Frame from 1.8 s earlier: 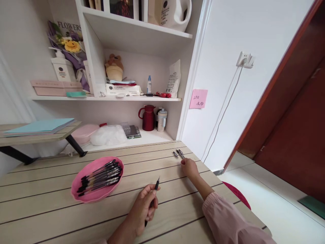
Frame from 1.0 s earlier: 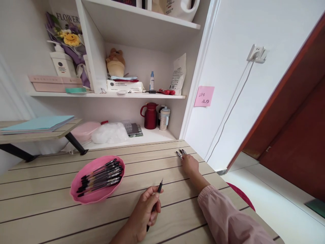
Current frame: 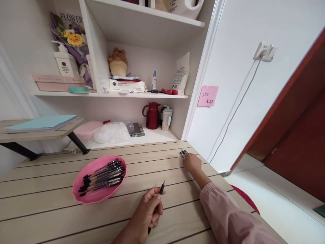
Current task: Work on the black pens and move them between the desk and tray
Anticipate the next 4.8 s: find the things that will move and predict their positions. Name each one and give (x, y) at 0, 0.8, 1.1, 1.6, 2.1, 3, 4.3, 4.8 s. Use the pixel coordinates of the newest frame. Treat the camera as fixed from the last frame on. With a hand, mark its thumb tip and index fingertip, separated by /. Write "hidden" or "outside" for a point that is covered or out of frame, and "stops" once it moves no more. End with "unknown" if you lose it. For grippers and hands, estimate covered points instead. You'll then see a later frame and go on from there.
black pen: (156, 206) (154, 204) (152, 194) (170, 163) (183, 158) stops
black pen: hidden hidden hidden hidden hidden hidden (159, 198) (156, 206)
left hand: (162, 196)/(163, 192) (160, 192)/(161, 192) (153, 188)/(152, 185) (149, 186)/(153, 179) (153, 188)/(157, 183) (131, 171)/(129, 167) (164, 195)/(162, 200) (166, 198)/(164, 197)
right hand: (185, 159)/(187, 160) (168, 174)/(171, 180) (157, 212)/(160, 214) (176, 173)/(174, 173) (186, 165)/(185, 165) (153, 197)/(153, 201) (159, 177)/(161, 187) (160, 176)/(157, 183)

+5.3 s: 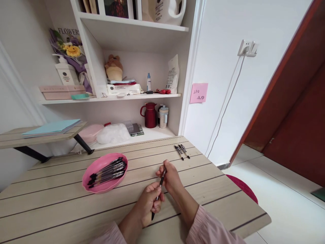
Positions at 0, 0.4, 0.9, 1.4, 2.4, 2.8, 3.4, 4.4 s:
clear and black pen cap: (164, 172) (167, 164) (167, 162) (172, 153) (171, 150) stops
left hand: (164, 188)/(164, 187) (161, 187)/(163, 181) (161, 186)/(162, 182) (160, 185)/(163, 182) (158, 180)/(159, 183) (157, 179)/(158, 183) (156, 179)/(159, 182) (157, 180)/(161, 181)
right hand: (166, 159)/(165, 166) (167, 166)/(164, 164) (169, 166)/(170, 165) (175, 156)/(175, 158) (156, 166)/(158, 174) (157, 168)/(156, 173) (159, 165)/(155, 171) (173, 160)/(172, 162)

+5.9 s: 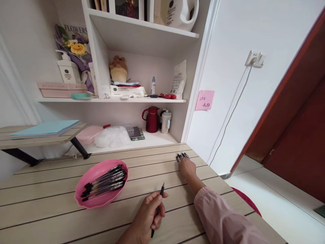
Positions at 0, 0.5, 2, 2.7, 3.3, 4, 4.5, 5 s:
black pen: (158, 209) (158, 210) (182, 163) stops
left hand: (162, 196)/(166, 196) (162, 196)/(166, 196) (151, 187)/(156, 184) (152, 188)/(156, 184) (153, 188)/(156, 185) (106, 176)/(105, 172) (108, 175)/(107, 171) (151, 195)/(148, 194)
right hand: (181, 163)/(182, 165) (182, 163)/(182, 164) (184, 169)/(183, 170) (184, 169)/(184, 168) (173, 186)/(173, 187) (155, 210)/(156, 212) (155, 208)/(156, 211) (154, 180)/(154, 190)

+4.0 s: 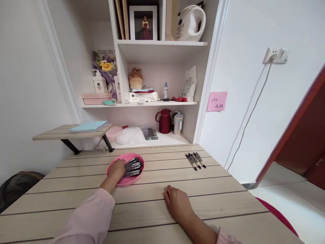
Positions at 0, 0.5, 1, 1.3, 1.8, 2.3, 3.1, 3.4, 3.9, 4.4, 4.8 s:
black pen: hidden hidden (163, 176) (166, 181) (165, 193) stops
clear and black pen cap: hidden hidden (167, 168) (167, 172) (174, 169) (186, 153) (186, 154) (187, 155) hidden hidden hidden
left hand: (128, 164)/(126, 161) (129, 163)/(128, 161) (163, 180)/(161, 180) (170, 183)/(169, 188) (170, 183)/(172, 182) (170, 184)/(172, 183) (169, 184)/(173, 184) (169, 184)/(173, 184) (169, 183)/(172, 184) (168, 180)/(170, 185) (168, 179)/(171, 185)
right hand: (167, 194)/(168, 196) (167, 192)/(168, 195) (166, 168)/(166, 177) (170, 167)/(167, 175) (176, 163)/(173, 167) (187, 157)/(185, 155) (189, 158)/(190, 157) (189, 158)/(190, 158) (177, 161)/(180, 167) (166, 168)/(169, 176) (168, 169)/(168, 176)

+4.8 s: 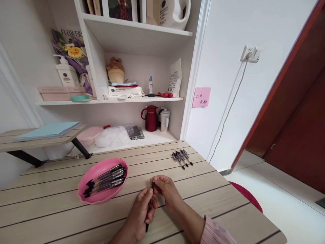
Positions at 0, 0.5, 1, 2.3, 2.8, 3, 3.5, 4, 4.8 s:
black pen: (150, 205) (150, 207) (150, 205) (150, 207) (150, 206) (150, 206) (145, 191) (172, 163) (175, 160)
left hand: (154, 189)/(157, 194) (154, 189)/(157, 196) (153, 189)/(156, 195) (155, 191)/(159, 197) (155, 190)/(159, 196) (154, 190)/(159, 195) (144, 184)/(145, 181) (145, 183)/(150, 181) (147, 184)/(152, 182)
right hand: (154, 176)/(154, 184) (156, 178)/(153, 184) (156, 177)/(152, 182) (180, 170)/(179, 171) (178, 163)/(178, 164) (177, 163)/(178, 163) (154, 211)/(155, 214) (179, 170)/(178, 171) (178, 167)/(179, 167)

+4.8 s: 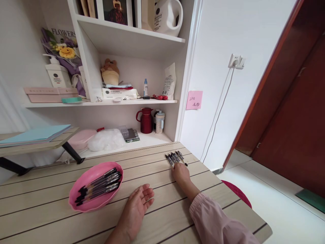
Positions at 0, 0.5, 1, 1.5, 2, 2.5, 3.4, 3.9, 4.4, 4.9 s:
right hand: (174, 169)/(174, 169) (174, 168)/(175, 168) (185, 170)/(186, 172) (180, 170)/(181, 170) (175, 171)/(177, 172) (174, 170)/(175, 170) (184, 168)/(184, 168) (178, 170)/(180, 172) (174, 172)/(175, 170) (180, 168)/(181, 169)

